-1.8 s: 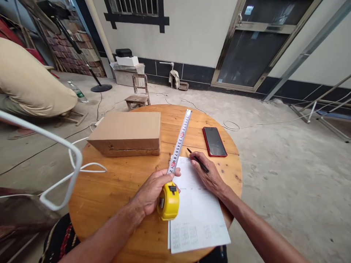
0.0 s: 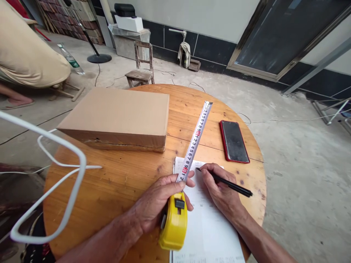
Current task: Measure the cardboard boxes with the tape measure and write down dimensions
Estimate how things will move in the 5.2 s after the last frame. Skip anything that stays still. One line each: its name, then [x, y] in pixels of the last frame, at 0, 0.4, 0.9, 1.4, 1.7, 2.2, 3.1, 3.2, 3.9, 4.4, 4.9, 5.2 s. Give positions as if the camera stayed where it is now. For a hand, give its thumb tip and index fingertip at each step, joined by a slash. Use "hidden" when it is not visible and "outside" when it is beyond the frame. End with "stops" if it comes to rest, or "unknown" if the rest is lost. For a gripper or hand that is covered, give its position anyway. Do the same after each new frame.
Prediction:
black pen: [225, 182] [224, 182] [224, 182] [229, 182] [228, 182] [226, 182] [225, 183] [226, 184] [232, 183] [229, 180] stops

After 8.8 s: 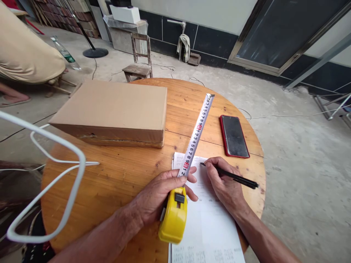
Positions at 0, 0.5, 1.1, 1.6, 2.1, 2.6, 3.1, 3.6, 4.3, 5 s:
yellow tape measure: [174, 211] [175, 211] [174, 210] [173, 210] [164, 206] outside outside outside outside outside
black pen: [230, 175] [229, 175] [233, 173] [208, 184] [213, 189] stops
brown cardboard box: [114, 113] [114, 113] [114, 113] [114, 113] [114, 113] [114, 113] [111, 118] [43, 161] [61, 150] [61, 151]
left hand: [188, 178]/[197, 178] [188, 177]/[196, 178] [187, 178]/[194, 179] [186, 177]/[190, 180] [182, 177]/[192, 178] [149, 201]/[157, 209] [55, 227]/[75, 226] [38, 253]/[70, 240] [61, 241]/[88, 228] [62, 242]/[85, 231]
right hand: [209, 164]/[207, 168] [210, 165]/[207, 169] [216, 161]/[214, 156] [220, 178]/[206, 167] [236, 206]/[221, 190] [219, 177]/[208, 163] [115, 106]/[135, 85] [98, 147]/[84, 105] [98, 135]/[96, 96] [98, 136]/[96, 98]

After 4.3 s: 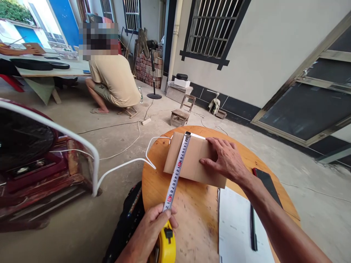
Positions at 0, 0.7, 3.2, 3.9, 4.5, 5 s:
yellow tape measure: [167, 240] [166, 242] outside [77, 255] [100, 215] [100, 210]
brown cardboard box: [195, 160] [196, 160] [189, 180] [187, 187] [193, 190] [189, 183]
left hand: [171, 209]/[175, 211] [172, 210]/[175, 212] outside [131, 213]/[132, 224] [144, 200]/[141, 212] [145, 200]/[146, 208]
right hand: [202, 158]/[206, 141] [202, 158]/[206, 142] [212, 208]/[209, 165] [220, 199]/[212, 166] [224, 204]/[216, 168] [217, 192]/[214, 164]

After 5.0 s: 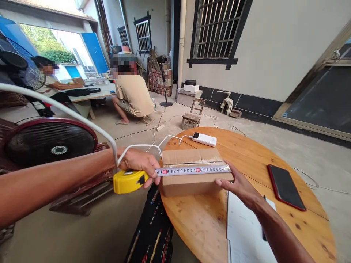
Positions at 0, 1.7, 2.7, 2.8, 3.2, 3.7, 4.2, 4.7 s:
yellow tape measure: [132, 180] hidden [249, 223] [246, 222] [242, 219] [243, 219] [244, 223] [244, 223]
black pen: [264, 221] [264, 221] [277, 201] [275, 203] [308, 219] [292, 228] [297, 228] [290, 226]
brown cardboard box: [195, 172] [204, 150] stops
right hand: [218, 178]/[218, 157] [271, 201]/[261, 198] [274, 204]/[266, 196] [272, 205]/[264, 197] [292, 208]/[285, 201] [280, 220]/[275, 207] [272, 210]/[270, 212] [268, 210]/[265, 210]

